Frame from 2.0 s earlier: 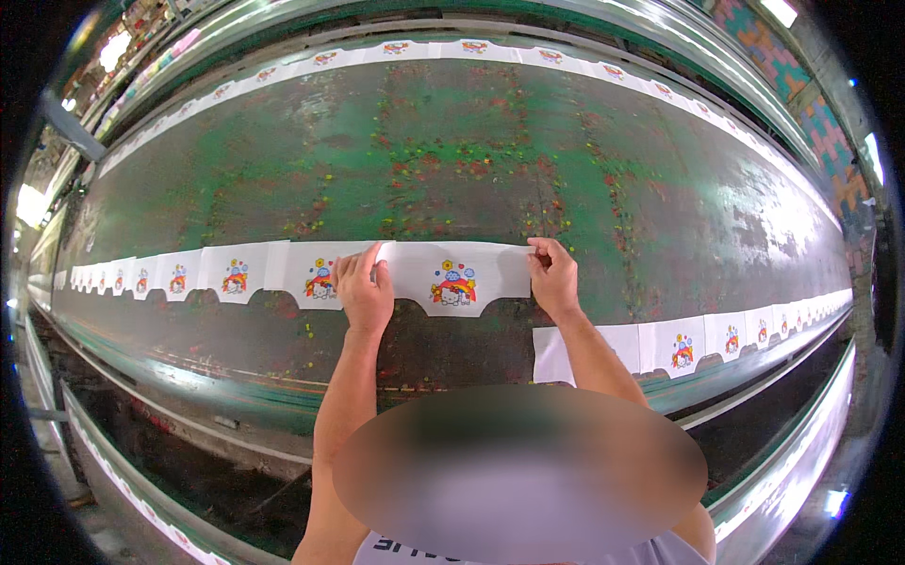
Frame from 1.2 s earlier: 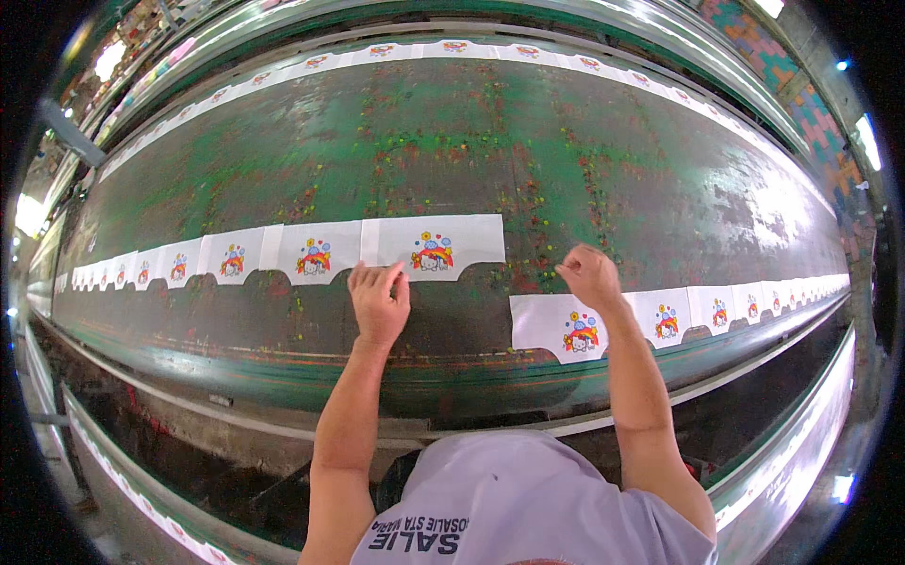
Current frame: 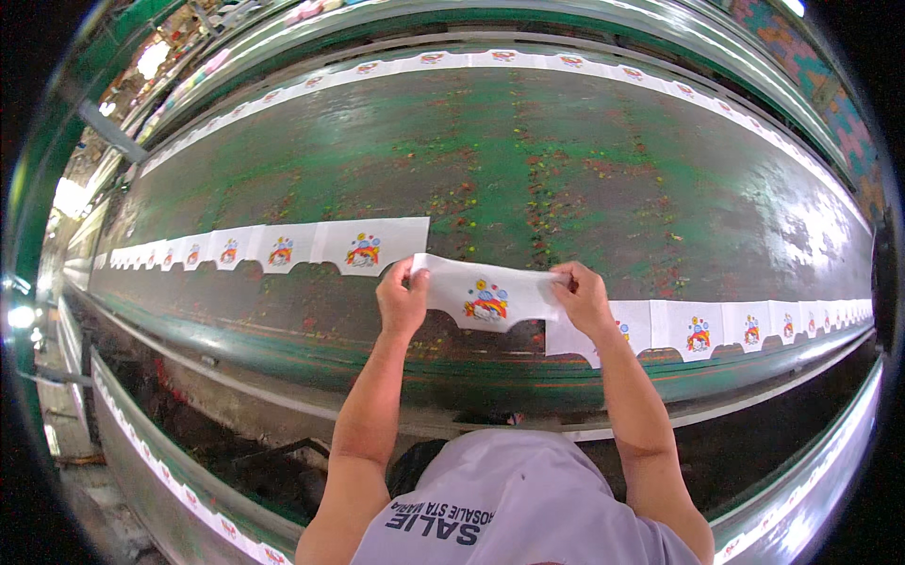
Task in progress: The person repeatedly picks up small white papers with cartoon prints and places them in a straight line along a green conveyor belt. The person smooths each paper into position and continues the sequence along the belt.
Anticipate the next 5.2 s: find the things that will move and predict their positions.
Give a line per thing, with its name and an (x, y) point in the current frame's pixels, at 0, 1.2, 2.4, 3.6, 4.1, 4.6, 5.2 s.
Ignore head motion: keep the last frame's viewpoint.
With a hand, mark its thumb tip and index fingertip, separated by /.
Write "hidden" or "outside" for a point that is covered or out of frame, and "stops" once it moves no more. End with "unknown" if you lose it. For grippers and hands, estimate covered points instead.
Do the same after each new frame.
white cartoon-printed sheet: (485, 295) (476, 243) stops
white cartoon-printed sheet: (622, 328) (622, 328) (586, 259) (589, 247) stops
white cartoon-printed sheet: (696, 331) (696, 331) (696, 331) (694, 331) (710, 333) (680, 262) (680, 253)
left hand: (425, 272)/(418, 259) (481, 293)/(479, 269) (516, 248)/(513, 228) (637, 311)/(648, 290) (649, 307)/(645, 291) (615, 247)/(612, 231) (608, 242)/(605, 219)
right hand: (553, 284)/(553, 274) (637, 306)/(639, 303) (632, 248)/(632, 236) (700, 309)/(699, 307) (720, 329)/(716, 320) (699, 249)/(698, 244) (707, 246)/(705, 242)

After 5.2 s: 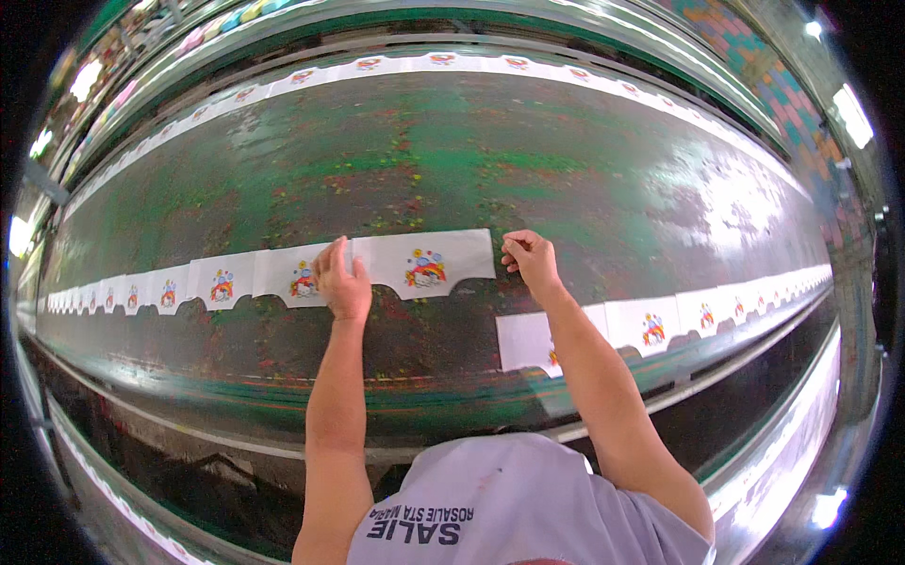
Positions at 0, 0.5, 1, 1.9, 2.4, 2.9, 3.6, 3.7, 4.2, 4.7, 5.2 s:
white cartoon-printed sheet: (534, 343) (557, 342) (581, 351) (533, 256) stops
white cartoon-printed sheet: (651, 325) (651, 325) (651, 325) (651, 325) (651, 325) (652, 339) (627, 266) (625, 258) stops
white cartoon-printed sheet: (704, 312) (704, 312) (704, 312) (704, 312) (704, 312) (704, 312) (704, 312) (704, 312) (704, 312) (699, 312) (726, 317)
left hand: (355, 259)/(342, 237) (476, 320)/(479, 299) (508, 326)/(506, 305) (464, 251)/(457, 230) (510, 293)/(510, 270) (611, 320)/(623, 304) (568, 257)/(565, 243) (565, 248)/(564, 233) (561, 246)/(554, 221) (633, 304)/(642, 282) (667, 303)/(669, 287)
right hand: (502, 244)/(503, 239) (586, 310)/(587, 308) (604, 338)/(595, 328) (579, 242)/(583, 231) (640, 288)/(645, 287) (662, 338)/(660, 334) (646, 253)/(645, 242) (643, 245)/(644, 234) (648, 241)/(646, 234) (698, 291)/(695, 288) (724, 312)/(722, 306)

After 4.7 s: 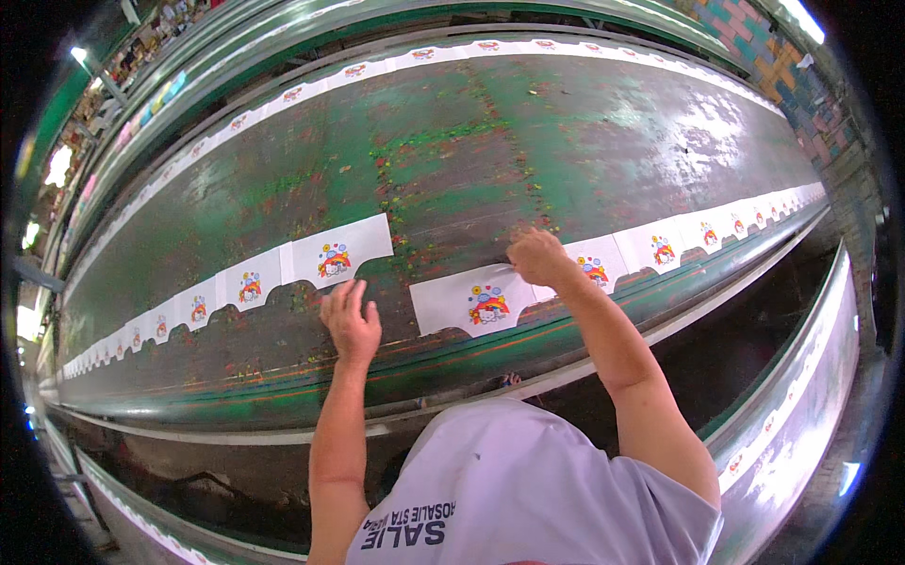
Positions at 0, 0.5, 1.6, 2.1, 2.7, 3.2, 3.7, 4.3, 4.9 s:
white cartoon-printed sheet: (478, 299) (495, 305) (437, 224) stops
white cartoon-printed sheet: (594, 266) (594, 266) (594, 266) (578, 272) (601, 266) (548, 204) (542, 198) stops
left hand: (371, 305)/(361, 281) (426, 296)/(423, 276) (378, 232)/(352, 210) (477, 257)/(468, 226) (515, 270)/(506, 250) (472, 220)/(465, 204) (469, 212)/(451, 192) (567, 228)/(566, 210) (592, 235)/(585, 222)
right hand: (519, 264)/(519, 260) (531, 291)/(524, 283) (504, 198)/(501, 195) (603, 246)/(602, 242) (619, 254)/(609, 247) (576, 190)/(571, 180) (577, 184)/(577, 179) (654, 227)/(651, 226) (669, 227)/(661, 222)

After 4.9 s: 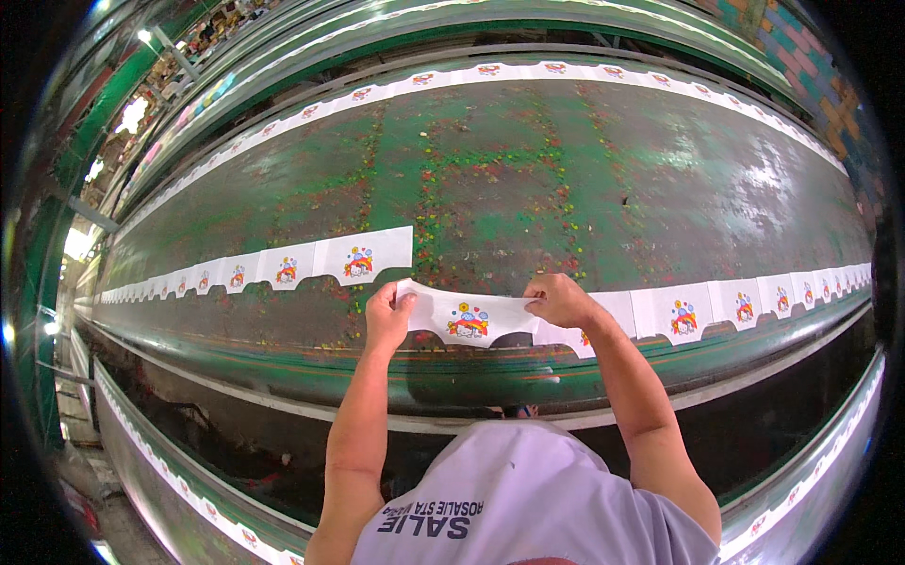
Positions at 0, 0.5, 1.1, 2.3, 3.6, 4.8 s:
white cartoon-printed sheet: (468, 316) (454, 248) stops
white cartoon-printed sheet: (601, 319) (601, 319) (601, 319) (577, 292) (557, 242) (557, 242)
white cartoon-printed sheet: (682, 314) (682, 314) (682, 314) (682, 314) (673, 314) (646, 245)
left hand: (413, 299)/(411, 283) (404, 250)/(400, 235) (413, 259)/(401, 233) (506, 275)/(498, 259) (616, 295)/(620, 278) (589, 245)/(585, 229)
right hand: (534, 307)/(527, 299) (520, 236)/(521, 224) (558, 252)/(563, 254) (624, 285)/(618, 279) (693, 291)/(695, 285) (673, 230)/(674, 220)

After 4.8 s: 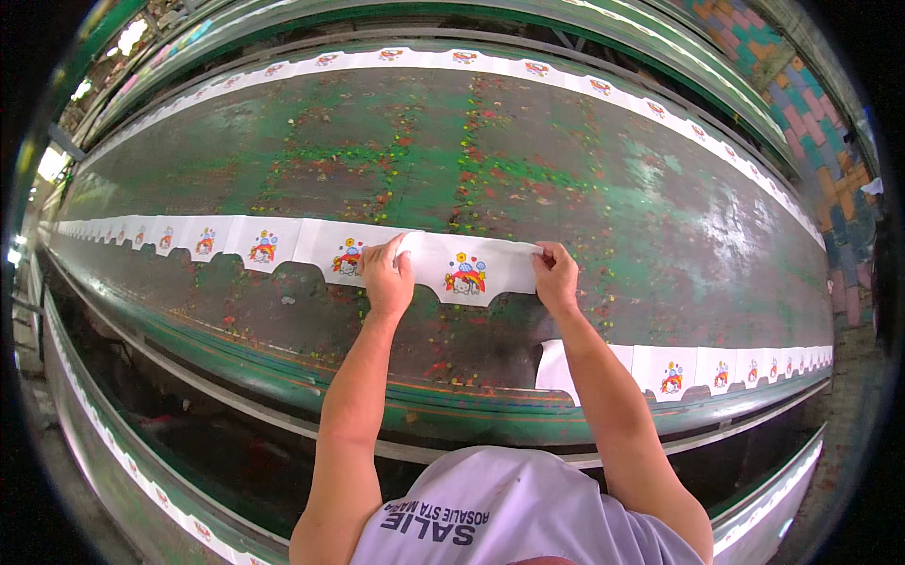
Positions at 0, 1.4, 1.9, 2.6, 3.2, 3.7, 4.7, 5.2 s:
white cartoon-printed sheet: (583, 370) (606, 388) (585, 315) (586, 276) stops
white cartoon-printed sheet: (670, 373) (670, 373) (670, 373) (670, 373) (659, 367) (680, 377) (662, 290) (672, 292)
left hand: (406, 256)/(403, 237) (542, 349)/(556, 330) (506, 287)/(500, 271) (512, 250)/(496, 224) (576, 312)/(583, 290) (629, 352)/(642, 335) (596, 269)/(597, 253) (621, 303)/(629, 284)
right hand: (533, 257)/(538, 245) (622, 381)/(620, 373) (624, 300)/(623, 291) (629, 268)/(631, 262) (679, 347)/(677, 343) (682, 362)/(684, 359) (679, 279)/(683, 271) (713, 328)/(714, 325)

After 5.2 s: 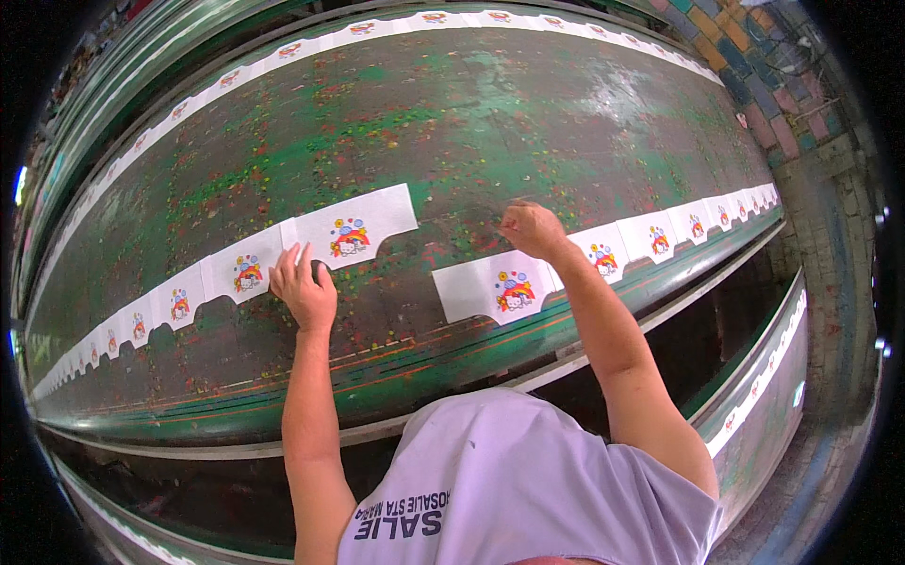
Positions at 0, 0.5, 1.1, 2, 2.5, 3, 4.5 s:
white cartoon-printed sheet: (502, 288) (513, 292) (479, 249) (465, 200) stops
white cartoon-printed sheet: (601, 254) (601, 254) (601, 254) (601, 254) (601, 259) (605, 257) (571, 179)
white cartoon-printed sheet: (656, 236) (656, 236) (656, 236) (656, 236) (656, 236) (656, 236) (625, 242)
left hand: (321, 267)/(310, 246) (457, 282)/(466, 260) (400, 248)/(385, 237) (391, 216)/(369, 193) (548, 249)/(559, 226) (535, 250)/(524, 235) (590, 232)/(592, 213)
right hand: (503, 232)/(507, 227) (528, 275)/(527, 274) (524, 224)/(520, 216) (551, 199)/(556, 199) (596, 239)/(593, 238) (616, 243)/(610, 235) (641, 213)/(638, 211)

